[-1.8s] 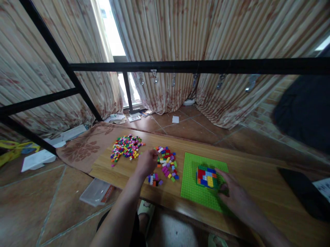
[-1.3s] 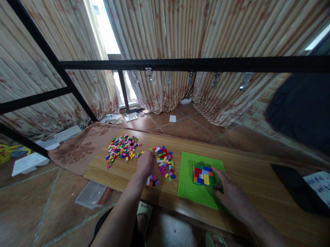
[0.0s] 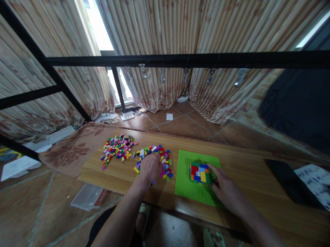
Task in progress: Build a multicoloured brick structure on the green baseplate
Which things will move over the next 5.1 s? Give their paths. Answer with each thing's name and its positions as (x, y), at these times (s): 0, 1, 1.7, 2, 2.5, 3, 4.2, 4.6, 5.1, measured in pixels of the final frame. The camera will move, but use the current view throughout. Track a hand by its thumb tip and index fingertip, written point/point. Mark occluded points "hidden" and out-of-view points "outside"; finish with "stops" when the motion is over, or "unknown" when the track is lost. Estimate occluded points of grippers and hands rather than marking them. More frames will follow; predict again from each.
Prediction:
long white brick: hidden (169, 157) (151, 169) stops
left hand: (158, 164)/(159, 164) (168, 162)/(168, 166) (150, 170)/(153, 166) (139, 155)/(144, 152) (135, 169)/(136, 168) (138, 172)/(136, 170) (138, 167)/(140, 164) (139, 159)/(141, 156) (177, 163)/(176, 158)
right hand: (214, 183)/(206, 164) (215, 183)/(206, 167) (214, 183)/(207, 170) (214, 182)/(207, 171) (213, 183)/(208, 171) (213, 183)/(208, 172) (212, 183)/(205, 172) (214, 172)/(210, 166) (177, 164)/(174, 161)

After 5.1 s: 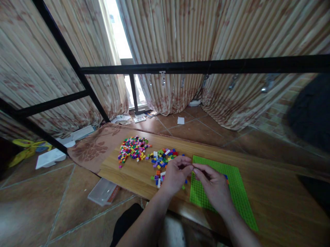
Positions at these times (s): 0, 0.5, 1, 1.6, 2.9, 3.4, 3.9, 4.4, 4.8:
yellow brick: hidden (188, 172) (188, 170) (189, 167) (215, 179) (212, 179) stops
left hand: (195, 168)/(193, 164) (186, 169)/(187, 165) (158, 151)/(159, 149) (186, 170)/(191, 166) (209, 179)/(213, 176) (207, 179)/(210, 173) (209, 176)/(210, 174) (209, 175)/(210, 174) (196, 167)/(199, 165)
right hand: (195, 170)/(191, 166) (192, 163)/(190, 161) (176, 168)/(172, 164) (193, 170)/(188, 166) (226, 179)/(224, 175) (220, 176)/(224, 172) (219, 175)/(224, 171) (219, 176)/(221, 171) (227, 174)/(226, 170)

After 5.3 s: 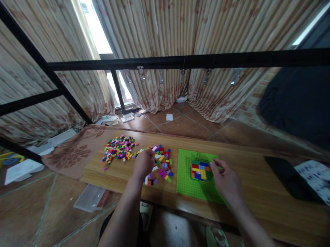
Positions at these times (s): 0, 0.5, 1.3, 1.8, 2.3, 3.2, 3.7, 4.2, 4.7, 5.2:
white brick: hidden hidden hidden hidden hidden hidden hidden (179, 163) (173, 161) (169, 159)
left hand: (152, 157)/(155, 156) (158, 159)/(162, 160) (147, 156)/(151, 154) (155, 159)/(157, 155) (158, 157)/(158, 158) (160, 154)/(157, 149) (183, 170)/(189, 157) (182, 166)/(182, 162) (174, 162)/(175, 158) (170, 161)/(172, 158)
right hand: (212, 162)/(212, 161) (210, 164)/(209, 161) (210, 165)/(210, 164) (211, 166)/(210, 164) (209, 166)/(208, 164) (210, 164)/(207, 162) (186, 163)/(183, 160) (182, 162)/(178, 163) (176, 160)/(172, 160) (172, 158)/(168, 159)

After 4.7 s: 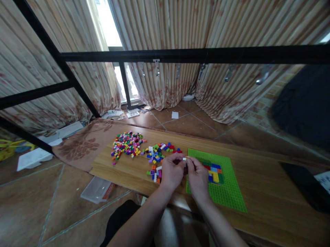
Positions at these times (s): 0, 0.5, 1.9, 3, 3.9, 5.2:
white brick: (185, 160) (181, 158) (183, 158) (174, 155) (211, 172) (207, 171)
left hand: (186, 162)/(187, 158) (182, 160)/(184, 157) (184, 160)/(187, 160) (175, 154)/(173, 153) (200, 171)/(203, 170) (205, 170)/(206, 170)
right hand: (188, 159)/(183, 159) (184, 158)/(178, 158) (185, 156)/(182, 157) (185, 156)/(179, 154) (220, 174)/(215, 174) (214, 173)/(211, 172)

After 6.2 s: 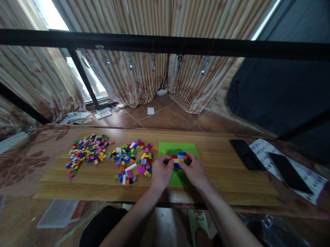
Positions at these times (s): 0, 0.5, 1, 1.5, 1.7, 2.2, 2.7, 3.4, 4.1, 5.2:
left hand: (172, 160)/(174, 161) (172, 160)/(173, 161) (172, 160)/(173, 161) (166, 158)/(169, 159) (145, 152)/(149, 152) (111, 155)/(116, 145) (121, 157)/(127, 148) (135, 146)/(140, 142) (122, 147)/(127, 143) (134, 147)/(137, 142)
right hand: (180, 161)/(184, 152) (180, 160)/(183, 152) (182, 157)/(184, 152) (181, 159)/(185, 153) (183, 157)/(188, 152) (186, 155)/(190, 151) stops

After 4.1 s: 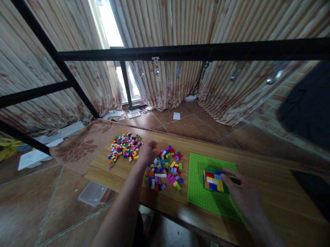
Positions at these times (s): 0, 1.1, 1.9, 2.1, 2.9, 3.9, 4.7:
red brick: hidden hidden hidden hidden hidden (218, 178) (215, 184)
left hand: (153, 149)/(158, 145) (168, 152)/(169, 147) (165, 159)/(175, 157) (162, 155)/(169, 152) (171, 151)/(174, 149) (221, 182)/(216, 179) (211, 181)/(210, 180)
right hand: (223, 174)/(223, 171) (226, 174)/(224, 171) (232, 173)/(229, 170) (232, 172)/(228, 170) (230, 173)/(228, 171) (223, 186)/(218, 178) (215, 186)/(212, 185)

